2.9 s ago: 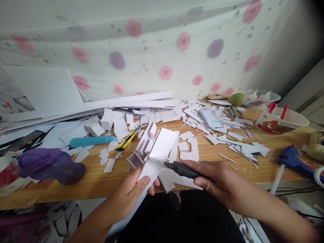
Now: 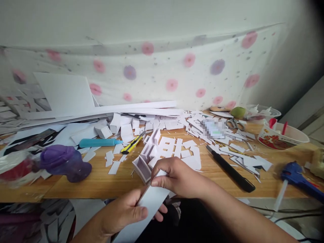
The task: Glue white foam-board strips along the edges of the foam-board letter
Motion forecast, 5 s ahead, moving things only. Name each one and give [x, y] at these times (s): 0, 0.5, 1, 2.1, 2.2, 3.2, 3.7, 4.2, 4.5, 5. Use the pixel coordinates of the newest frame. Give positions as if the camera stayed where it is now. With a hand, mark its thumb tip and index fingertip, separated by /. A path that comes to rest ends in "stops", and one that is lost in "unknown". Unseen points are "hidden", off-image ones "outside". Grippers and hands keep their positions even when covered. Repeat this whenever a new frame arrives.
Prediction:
long white foam-board strip: [136, 223] [97, 153] [105, 86] [141, 120] stops
small rectangular foam-board piece: [192, 162] [192, 162] [192, 162] [192, 162] [192, 162] [167, 166] [164, 172] [162, 173] stops
right hand: [145, 184]/[153, 187] [196, 115]/[195, 122] [213, 106]/[212, 112] [222, 157]/[219, 153] [209, 161]/[205, 155] [169, 164]/[167, 164] [168, 177]/[165, 170] [168, 176]/[167, 175] stops

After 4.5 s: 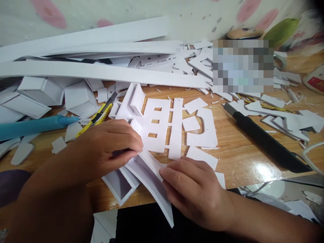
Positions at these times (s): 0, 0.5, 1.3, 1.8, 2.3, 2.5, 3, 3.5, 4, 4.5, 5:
right hand: [166, 184]/[161, 180] [167, 181]/[162, 179] [167, 180]/[162, 177] [169, 176]/[172, 187] [168, 174]/[173, 188] [168, 173]/[173, 187] [169, 173]/[174, 187] [163, 175]/[170, 181] [166, 174]/[171, 185] [166, 174]/[171, 186] [165, 172]/[170, 183]

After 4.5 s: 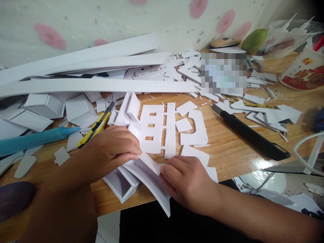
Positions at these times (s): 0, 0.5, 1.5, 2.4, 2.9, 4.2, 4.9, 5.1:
small rectangular foam-board piece: [150, 163] [150, 163] [150, 162] [146, 159] hidden [97, 113] [88, 114] [90, 114]
blue hot glue gun: [319, 122] [319, 122] [319, 122] [319, 122] [314, 120] [180, 149] [185, 154] [182, 161]
right hand: [162, 172]/[168, 183] [161, 170]/[167, 180] [161, 170]/[167, 180] [190, 154]/[191, 147] outside [153, 168]/[162, 171] [163, 161]/[160, 164] [160, 168]/[155, 170]

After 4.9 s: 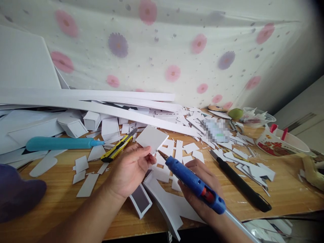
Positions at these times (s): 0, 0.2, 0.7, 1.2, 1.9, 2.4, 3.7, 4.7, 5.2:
small rectangular foam-board piece: [152, 139] [152, 139] [152, 140] [153, 140] [153, 140] [153, 141] [153, 138] [205, 207] [200, 197]
blue hot glue gun: [194, 184] [192, 188] [194, 184] [194, 187] [200, 182] [197, 184] [204, 154] [213, 168] [202, 162]
left hand: [153, 148]/[150, 150] [153, 148]/[151, 150] [153, 148]/[154, 144] [154, 148]/[152, 147] [153, 150]/[152, 146] [153, 150]/[152, 147] [157, 148]/[155, 145] [218, 238]/[212, 202] [216, 228]/[208, 189]
right hand: [181, 183]/[182, 183] [180, 187]/[179, 186] [182, 183]/[185, 186] [181, 183]/[185, 188] [187, 176]/[194, 186] [185, 180]/[186, 183] [204, 166]/[194, 162] [262, 217]/[197, 193] [307, 207]/[288, 196]

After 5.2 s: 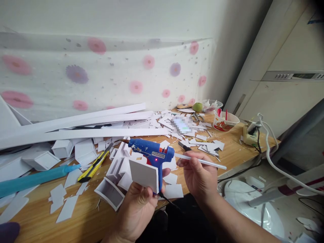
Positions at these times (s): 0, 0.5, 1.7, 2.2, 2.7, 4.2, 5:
small rectangular foam-board piece: [144, 175] [148, 176] [114, 152] [113, 153] [111, 152] [119, 153] [117, 162]
blue hot glue gun: [153, 153] [165, 154] [158, 156] [157, 157] hidden [165, 155] [161, 158]
left hand: [149, 188]/[153, 170] [151, 188]/[157, 178] [117, 158]/[122, 153] [117, 159]/[120, 154] [115, 159]/[119, 154] [113, 162]/[124, 156] [110, 169]/[117, 165]
right hand: [191, 158]/[190, 156] [175, 164]/[161, 154] [143, 164]/[147, 166] [142, 165]/[148, 170] unknown

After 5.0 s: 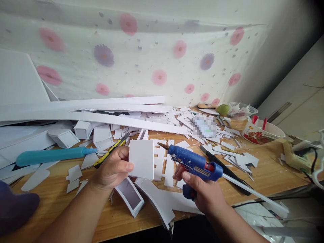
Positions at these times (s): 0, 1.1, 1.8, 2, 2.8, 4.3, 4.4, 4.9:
small rectangular foam-board piece: [141, 159] [142, 162] [139, 160] [138, 160] [138, 155] [136, 151] [135, 145] [153, 163]
blue hot glue gun: [195, 165] [194, 165] [192, 172] [192, 173] [192, 172] [191, 176] [195, 170] [186, 147]
left hand: [134, 167]/[141, 163] [135, 170]/[142, 167] [131, 169]/[137, 164] [131, 168]/[137, 165] [132, 165]/[141, 159] [131, 161]/[135, 157] [130, 157]/[134, 151] [159, 176]/[165, 157]
right hand: [182, 172]/[178, 175] [180, 173]/[177, 174] [178, 181]/[176, 182] [177, 183]/[177, 185] [178, 183]/[174, 184] [181, 188]/[179, 187] [185, 182]/[181, 185] [195, 148]/[170, 150]

